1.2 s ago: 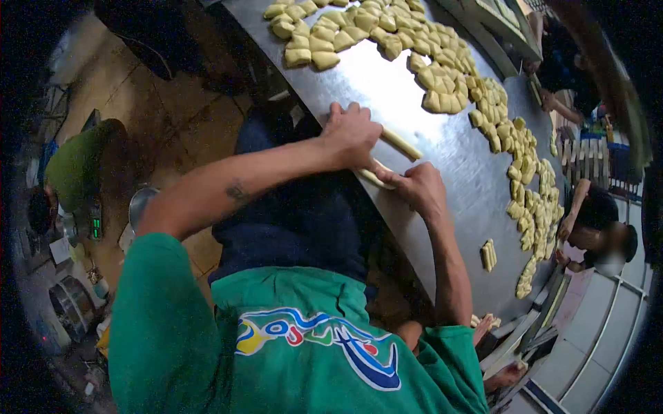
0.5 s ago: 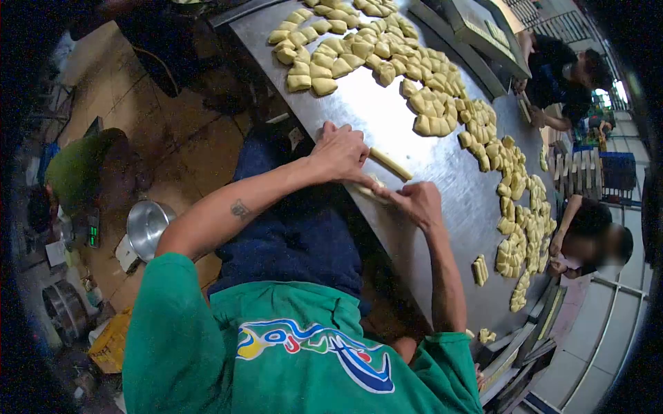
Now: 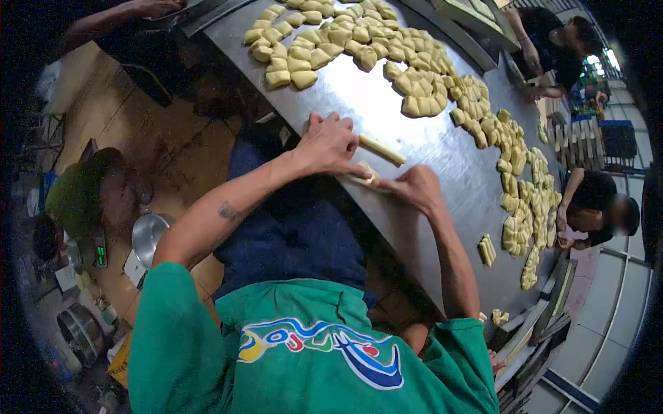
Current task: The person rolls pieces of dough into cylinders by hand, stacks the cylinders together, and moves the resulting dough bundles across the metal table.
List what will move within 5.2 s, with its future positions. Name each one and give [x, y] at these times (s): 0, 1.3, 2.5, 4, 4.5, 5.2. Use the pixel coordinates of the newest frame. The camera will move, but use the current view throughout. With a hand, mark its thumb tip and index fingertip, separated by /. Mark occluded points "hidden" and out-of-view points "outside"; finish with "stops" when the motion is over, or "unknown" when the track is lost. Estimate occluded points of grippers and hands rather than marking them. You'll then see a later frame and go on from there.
rolled dough cylinder: [366, 178] [370, 173] [382, 150] stops
small dough piece: hidden hidden hidden [461, 189] [401, 143] [377, 173]
left hand: [363, 177]/[340, 157] [370, 155]/[349, 138] [366, 133]/[370, 127] [370, 134]/[370, 125] [390, 140]/[394, 132] [380, 177]/[380, 177]
right hand: [374, 188]/[402, 193] [389, 170]/[409, 186] [410, 158]/[412, 150] [463, 185]/[467, 187] [404, 171]/[414, 155] [396, 174]/[400, 160]

